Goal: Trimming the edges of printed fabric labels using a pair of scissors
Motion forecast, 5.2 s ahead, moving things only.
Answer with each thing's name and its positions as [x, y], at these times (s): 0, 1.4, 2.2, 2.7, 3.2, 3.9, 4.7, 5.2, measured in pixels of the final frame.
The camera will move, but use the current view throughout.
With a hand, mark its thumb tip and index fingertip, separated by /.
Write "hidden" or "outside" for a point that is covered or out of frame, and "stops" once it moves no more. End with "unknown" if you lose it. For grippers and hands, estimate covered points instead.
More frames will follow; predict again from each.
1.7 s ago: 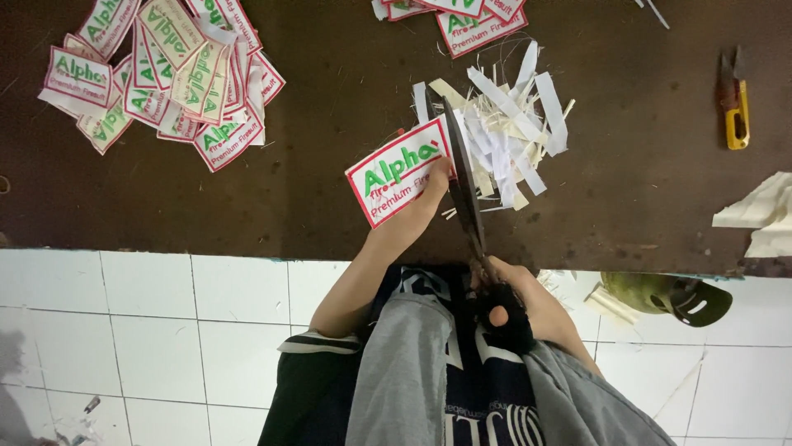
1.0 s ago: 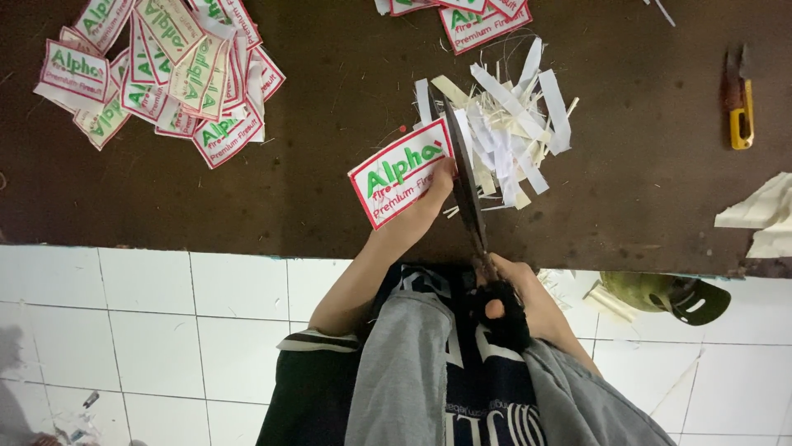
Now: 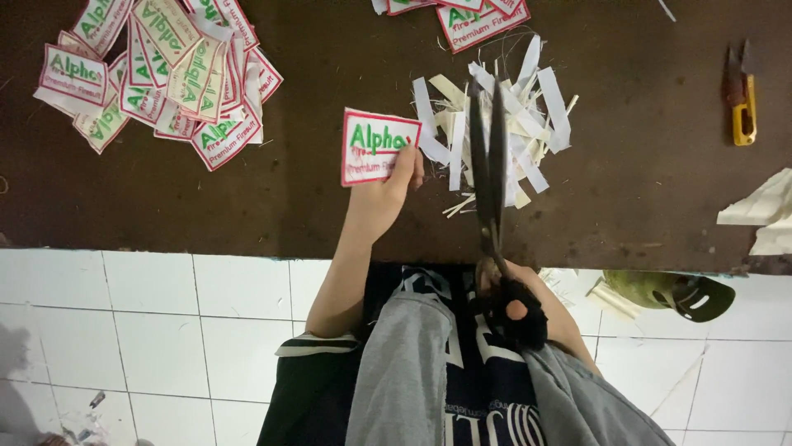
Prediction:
large black-handled scissors: [490, 227] [474, 230] [467, 229] [467, 227] [469, 229] [472, 227] [479, 229] [481, 230]
red-bordered Alpha fabric label: [380, 147] [413, 142] [405, 142] [401, 144] [409, 153] [422, 168] [442, 192] [441, 195]
left hand: [413, 149]/[418, 173] [439, 181]/[428, 180] [438, 179]/[425, 176] [416, 150]/[412, 149] [421, 149]/[419, 149] [435, 166]/[431, 162] [450, 187]/[448, 184] [451, 189]/[449, 187]
right hand: [507, 309]/[476, 278] [493, 314]/[476, 293] [476, 304]/[483, 296] [471, 300]/[482, 295] [485, 312]/[473, 294] [476, 299]/[474, 290] [483, 312]/[471, 290] [474, 304]/[477, 291]

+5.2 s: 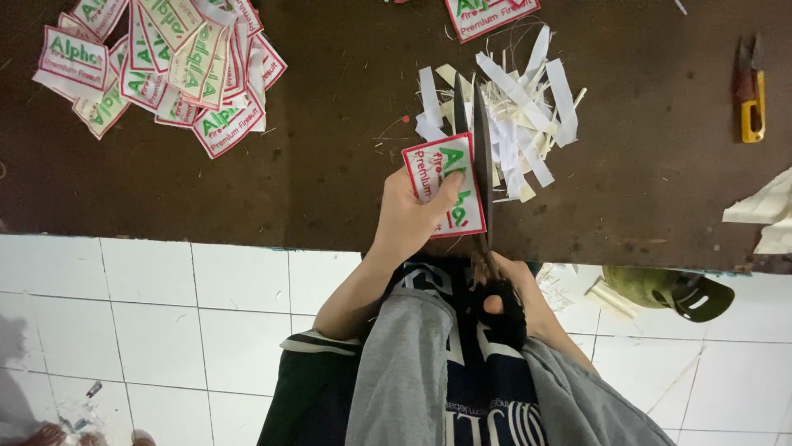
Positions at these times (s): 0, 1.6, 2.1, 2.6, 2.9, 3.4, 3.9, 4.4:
large black-handled scissors: [485, 223] [496, 199] [490, 202] [491, 205] [482, 218] [476, 221] [489, 209] [484, 221]
red-bordered Alpha fabric label: hidden hidden hidden hidden [362, 93] [407, 131] [423, 101] [399, 119]
right hand: [477, 298]/[479, 285] [500, 270]/[506, 276] [487, 269]/[501, 280] [497, 284]/[491, 281] [510, 303]/[488, 287] [497, 294]/[497, 289] [498, 287]/[484, 276] [507, 309]/[469, 273]

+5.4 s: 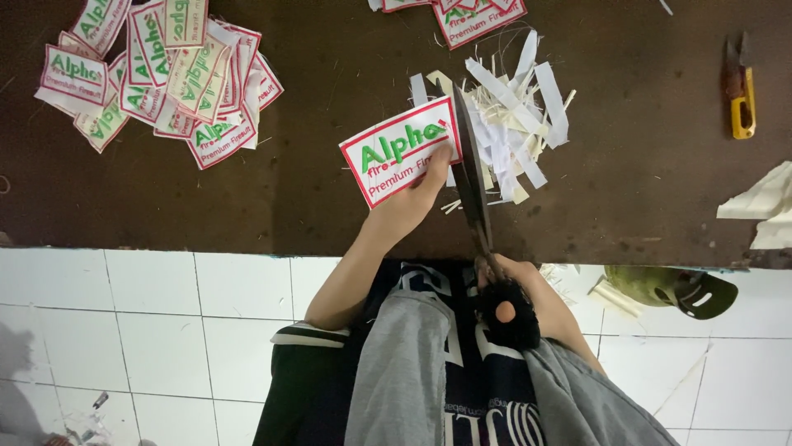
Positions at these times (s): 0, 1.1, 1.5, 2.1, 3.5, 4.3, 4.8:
red-bordered Alpha fabric label: [402, 151] [397, 152] [392, 147] [390, 104] [411, 124] [406, 121] [402, 120]
left hand: [461, 166]/[444, 140] [450, 152]/[430, 160] [431, 141]/[417, 157] [428, 140]/[426, 159] [445, 161]/[434, 169] [437, 162]/[427, 172] [433, 159]/[431, 154]
right hand: [502, 310]/[481, 289] [469, 291]/[486, 290] [468, 289]/[487, 291] [500, 311]/[479, 289] [485, 303]/[480, 290] [475, 295]/[484, 292] [476, 300]/[482, 290]

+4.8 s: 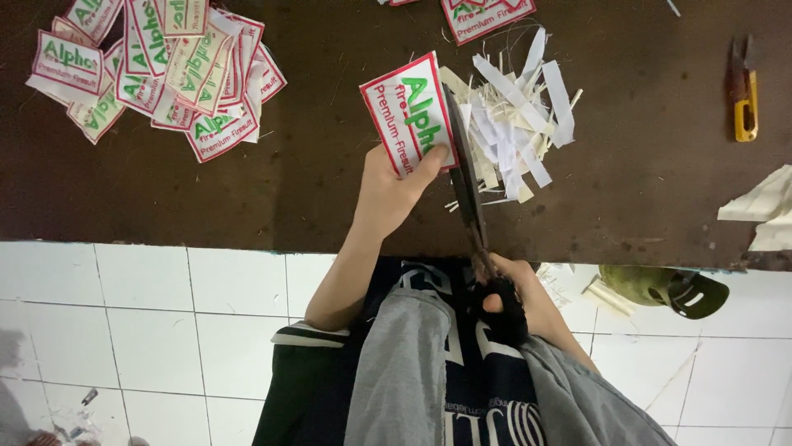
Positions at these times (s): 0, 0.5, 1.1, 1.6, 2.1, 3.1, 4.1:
red-bordered Alpha fabric label: [410, 116] [417, 125] [426, 130] [420, 140] [434, 157] [420, 145] [419, 183]
left hand: [440, 157]/[438, 152] [451, 159]/[446, 153] [459, 165]/[451, 165] [436, 131]/[428, 130] [449, 152]/[443, 151] [416, 141]/[414, 128] [433, 156]/[431, 156]
right hand: [479, 299]/[485, 289] [482, 295]/[479, 288] [479, 293]/[476, 283] [472, 296]/[480, 286] [480, 300]/[482, 289] [494, 295]/[483, 286] [492, 311]/[482, 293]

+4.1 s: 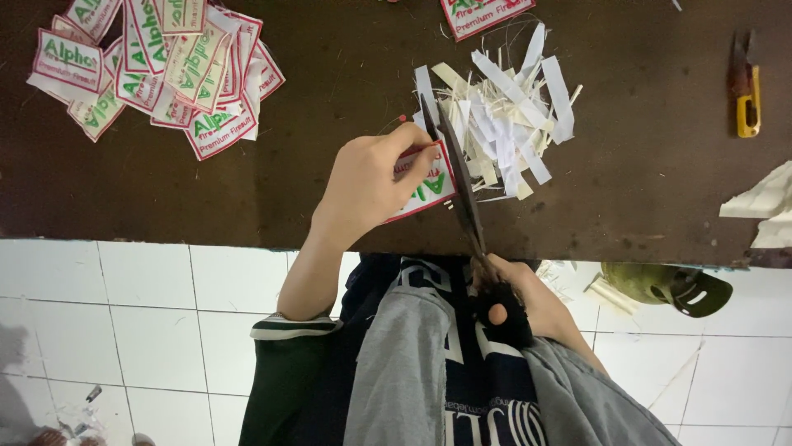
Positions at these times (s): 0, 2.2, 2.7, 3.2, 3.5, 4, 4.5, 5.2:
large black-handled scissors: [471, 227] [490, 200] [487, 205] [480, 217] stops
red-bordered Alpha fabric label: hidden hidden hidden [285, 43] [363, 108] [392, 130] [397, 141] [399, 143]
left hand: [431, 154]/[430, 154] outside outside [314, 52]/[299, 41] [383, 113]/[384, 106] [440, 140]/[438, 155] [441, 152]/[429, 142] [447, 155]/[432, 140]
right hand: [491, 309]/[481, 291] [503, 277]/[508, 280] [494, 287]/[492, 284] [497, 300]/[469, 280] [498, 306]/[465, 278] [498, 309]/[475, 286] [496, 305]/[479, 288] [475, 292]/[487, 288]

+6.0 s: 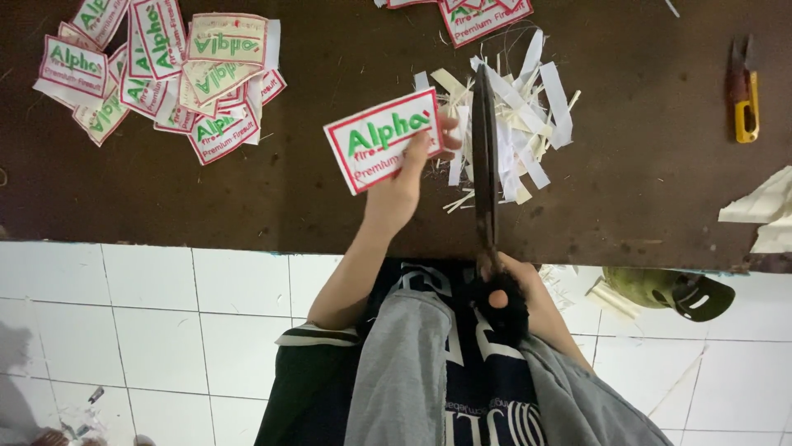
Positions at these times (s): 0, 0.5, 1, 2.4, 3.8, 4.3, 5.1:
red-bordered Alpha fabric label: [385, 139] [397, 105] [411, 108] [408, 114] [428, 142] [428, 144] [441, 168]
left hand: [432, 136]/[436, 119] [433, 139]/[427, 148] [439, 151]/[428, 157] [435, 156]/[426, 156] [450, 157]/[443, 156] [437, 140]/[435, 145] [450, 168]/[447, 163]
right hand: [489, 297]/[487, 285] [502, 311]/[474, 284] [497, 312]/[484, 291] [470, 293]/[491, 291] [471, 292]/[483, 285] [476, 296]/[478, 283] [474, 290]/[484, 284]

